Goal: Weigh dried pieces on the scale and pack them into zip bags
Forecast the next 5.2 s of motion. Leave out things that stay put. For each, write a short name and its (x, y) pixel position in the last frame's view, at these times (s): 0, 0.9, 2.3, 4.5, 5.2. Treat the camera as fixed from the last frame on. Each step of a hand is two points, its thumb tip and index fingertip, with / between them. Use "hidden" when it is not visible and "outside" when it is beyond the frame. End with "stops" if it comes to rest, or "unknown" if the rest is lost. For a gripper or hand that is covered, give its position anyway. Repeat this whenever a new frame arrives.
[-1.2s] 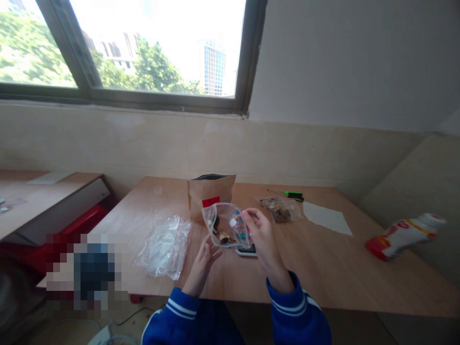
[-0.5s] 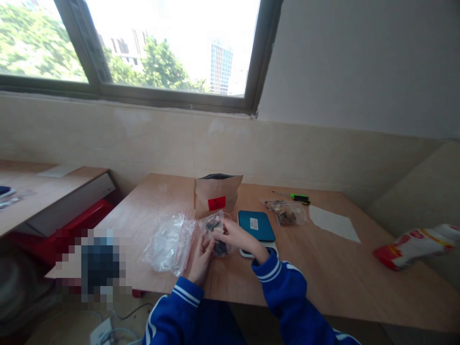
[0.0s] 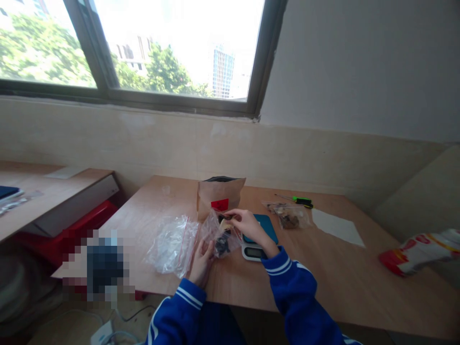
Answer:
tan dried slices: (225, 223) (220, 180) (222, 180) hidden hidden
right hand: (227, 221)/(222, 216) (228, 184)/(218, 177) (221, 185)/(222, 176) (227, 198)/(224, 201) unknown

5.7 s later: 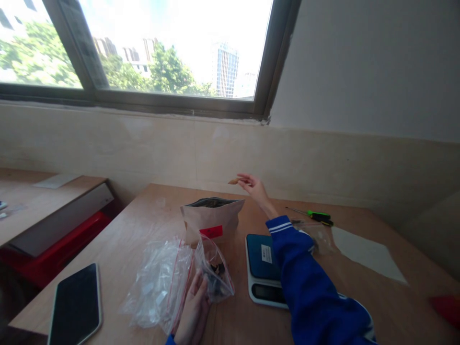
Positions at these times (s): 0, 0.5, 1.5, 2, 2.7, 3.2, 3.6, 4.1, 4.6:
clear zip bag with red seal: (213, 268) (214, 268) (215, 270) (217, 267) (212, 277) (212, 275) (208, 277) (217, 274) (216, 273)
dark dried piece: hidden hidden hidden hidden hidden hidden (223, 279) (220, 238) (218, 205)
left hand: (208, 277)/(206, 264) (207, 276)/(205, 262) (208, 278)/(210, 264) (207, 279)/(209, 264) (213, 285)/(216, 268) (213, 284)/(212, 267) (216, 288)/(213, 268) (211, 282)/(211, 271) (211, 283)/(212, 272)
right hand: (235, 183)/(234, 178) (228, 196)/(224, 186) (222, 279)/(214, 272) (224, 265)/(225, 261) (220, 275)/(215, 279) (219, 272)/(220, 264) (213, 283)/(207, 281) (227, 237)/(225, 236) (215, 211)/(212, 203)

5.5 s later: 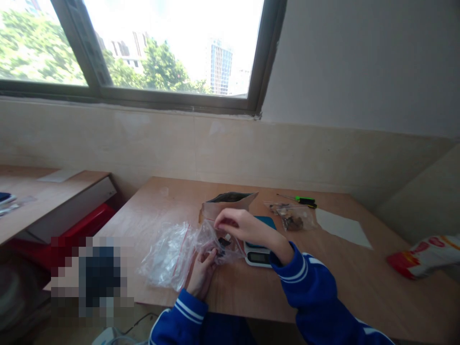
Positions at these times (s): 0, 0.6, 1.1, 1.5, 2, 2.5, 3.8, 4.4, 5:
clear zip bag with red seal: (220, 245) (216, 246) (219, 244) (218, 246) (217, 245) (216, 244) (178, 249) (178, 249) hidden
clear zip bag with red seal: (297, 218) (297, 218) (297, 218) (297, 218) (297, 218) (297, 218) (297, 218) (315, 231) (264, 303)
bunch of brown dried pieces: (222, 247) (222, 245) (230, 214) (231, 187) (235, 188) hidden hidden hidden hidden
left hand: (215, 251)/(215, 243) (216, 252)/(215, 240) (214, 250)/(216, 245) (215, 250)/(217, 245) (215, 250)/(217, 239) (214, 250)/(215, 238) (168, 223)/(152, 220) (195, 261)/(192, 238) (224, 267)/(230, 288)
right hand: (222, 221)/(217, 224) (217, 255)/(213, 246) (229, 215)/(224, 214) (233, 187)/(226, 188) (232, 188)/(227, 185) (234, 193)/(230, 194) (284, 224)/(283, 220) (305, 231)/(311, 225) (263, 315)/(248, 292)

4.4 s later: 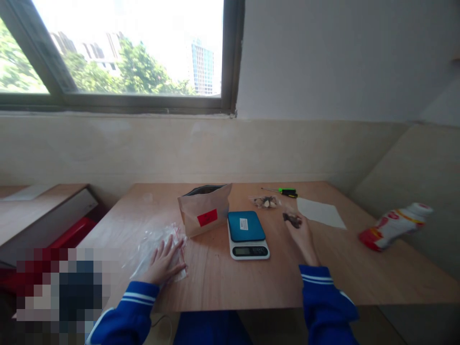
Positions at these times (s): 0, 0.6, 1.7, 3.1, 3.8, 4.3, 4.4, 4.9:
clear zip bag with red seal: (291, 219) (226, 291) (223, 290) (210, 255) (201, 256) stops
dark dried piece: hidden hidden hidden hidden (221, 247) (222, 231) (219, 212) hidden
left hand: (182, 263)/(179, 241) (201, 264)/(210, 284) (223, 283)/(222, 299) (206, 265)/(212, 260) (201, 263)/(207, 258) (198, 261)/(205, 254) stops
right hand: (286, 220)/(291, 214) (240, 305)/(224, 285) (229, 278)/(227, 289) (222, 261)/(219, 244) (214, 258)/(213, 256) (215, 239)/(210, 236) (214, 221)/(209, 207) (210, 192)/(205, 189)

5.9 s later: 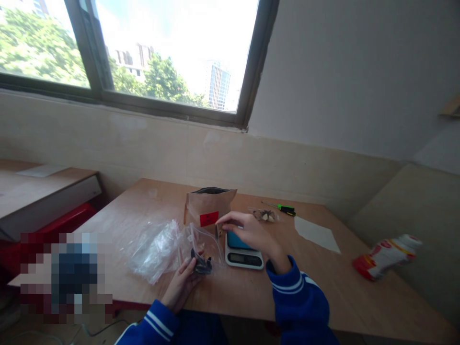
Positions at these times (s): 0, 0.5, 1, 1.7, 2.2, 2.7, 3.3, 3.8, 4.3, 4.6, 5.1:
dark dried piece: hidden hidden (202, 256) (205, 250) (218, 200) (216, 186) hidden hidden hidden hidden hidden
narrow dark dried piece: hidden hidden hidden (207, 262) (213, 259) (219, 257) (219, 257) (223, 239) (227, 219) (230, 206) hidden
left hand: (196, 259)/(202, 252) (196, 259)/(202, 253) (196, 260)/(201, 257) (197, 261)/(202, 256) (196, 260)/(200, 255) (193, 258)/(200, 254) (193, 258)/(200, 254) (190, 256)/(198, 251) stops
right hand: (224, 225)/(217, 224) (219, 191)/(212, 185) (209, 260)/(200, 259) (211, 250)/(205, 250) (223, 206)/(222, 204) (226, 183)/(218, 185) (220, 187)/(207, 181) (225, 204)/(220, 201) (215, 259)/(215, 255) (230, 210)/(231, 209) (224, 199)/(223, 183)

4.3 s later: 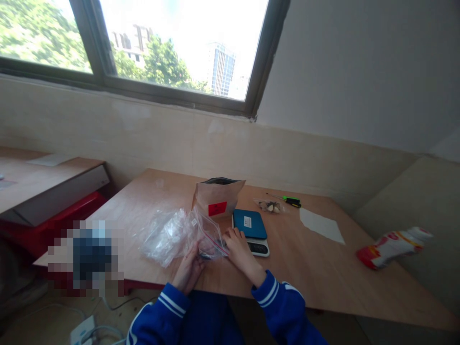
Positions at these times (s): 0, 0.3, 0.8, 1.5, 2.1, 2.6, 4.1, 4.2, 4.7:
clear zip bag with red seal: (208, 238) (207, 237) (207, 238) (213, 246) (215, 245) (168, 221) (173, 231) stops
zip bag of pale and dark dried pieces: (270, 206) (270, 206) (270, 206) (270, 206) (270, 206) (270, 206) (272, 211) (256, 227) (221, 258)
narrow dark dried piece: (236, 209) (240, 196) hidden hidden hidden hidden hidden hidden hidden
flat dark dried piece: (205, 256) (205, 256) (206, 256) (205, 259) (208, 258) (233, 171) hidden hidden hidden
left hand: (198, 243)/(205, 236) (197, 242)/(205, 236) (197, 243)/(205, 237) (201, 244)/(210, 237) (202, 238)/(208, 237) (151, 215)/(157, 218) (215, 241)/(213, 225) (226, 250)/(223, 230) (223, 256)/(219, 262)
right hand: (223, 246)/(223, 243) (239, 200)/(240, 199) (234, 189)/(233, 173) (210, 257)/(205, 252) (207, 260)/(208, 252) (235, 173)/(237, 169) (280, 214)/(278, 209) (268, 225)/(264, 221) (237, 242)/(240, 240)

